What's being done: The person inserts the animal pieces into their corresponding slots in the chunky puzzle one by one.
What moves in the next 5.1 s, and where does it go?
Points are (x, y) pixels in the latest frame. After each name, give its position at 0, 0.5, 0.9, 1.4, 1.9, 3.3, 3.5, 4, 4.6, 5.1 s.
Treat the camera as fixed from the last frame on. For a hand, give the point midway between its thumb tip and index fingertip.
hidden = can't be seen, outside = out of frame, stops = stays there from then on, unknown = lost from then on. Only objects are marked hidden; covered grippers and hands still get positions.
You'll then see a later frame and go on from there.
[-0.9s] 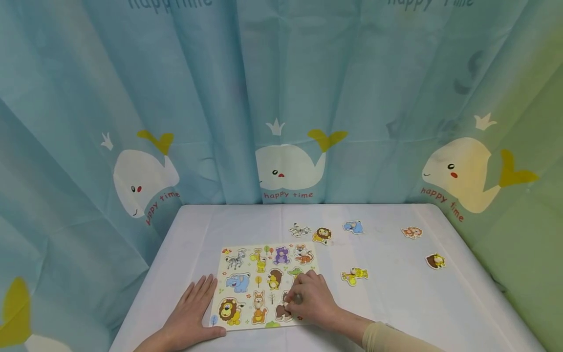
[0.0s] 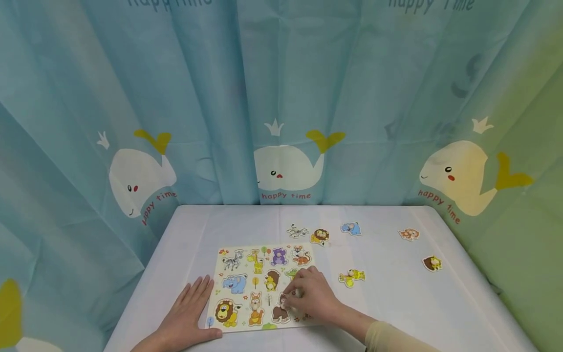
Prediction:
right hand: (285, 300) (318, 250) (329, 237) (327, 233) (324, 237) (322, 238) (324, 238) (329, 238) stops

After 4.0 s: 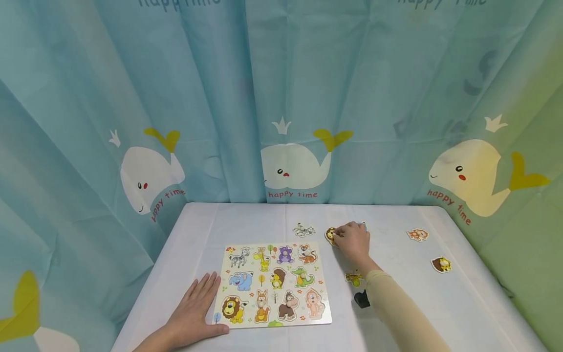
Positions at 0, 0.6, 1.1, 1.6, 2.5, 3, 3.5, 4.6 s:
lion puzzle piece: (334, 236) (335, 238) (335, 237) (335, 238) (333, 236) (312, 243) (282, 265) (242, 302)
right hand: (336, 237) (336, 239) (336, 239) (336, 239) (335, 238) (314, 244) (283, 265) (242, 303)

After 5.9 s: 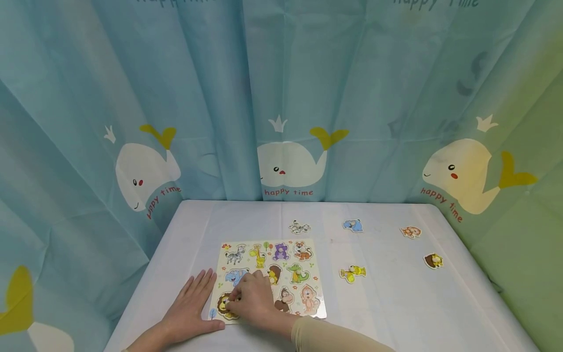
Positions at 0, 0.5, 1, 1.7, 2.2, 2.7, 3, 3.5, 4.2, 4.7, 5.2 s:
right hand: (227, 307) (227, 307) (226, 307) (226, 307) (227, 305) (254, 278) (275, 264) (308, 251) (341, 255) (349, 268) (352, 272)

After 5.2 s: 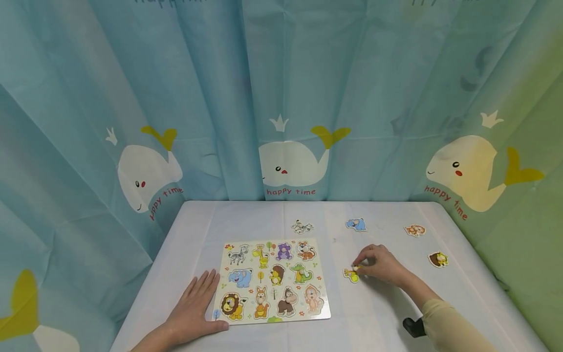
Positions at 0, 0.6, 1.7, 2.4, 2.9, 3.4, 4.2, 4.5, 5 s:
yellow giraffe puzzle piece: (356, 273) (356, 272) (355, 265) (355, 265) (354, 265) (354, 265) (340, 259) (328, 255) (307, 254)
right hand: (356, 271) (356, 272) (357, 264) (356, 264) (356, 264) (356, 264) (342, 258) (329, 255) (308, 252)

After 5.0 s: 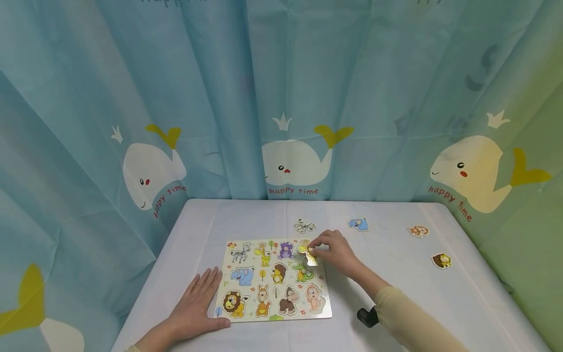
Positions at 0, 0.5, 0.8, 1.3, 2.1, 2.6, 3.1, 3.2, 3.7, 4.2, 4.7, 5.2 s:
yellow giraffe puzzle piece: (309, 253) (292, 254) (283, 253) (275, 253) (265, 254) stops
right hand: (310, 251) (293, 252) (284, 252) (276, 250) (266, 252) stops

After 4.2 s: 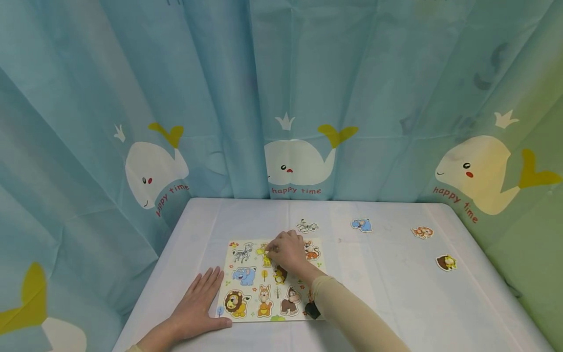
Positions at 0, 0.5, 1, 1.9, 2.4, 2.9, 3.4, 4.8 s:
right hand: (266, 254) (266, 254) (267, 252) (306, 231) (336, 223) (355, 221) (367, 221) (364, 224)

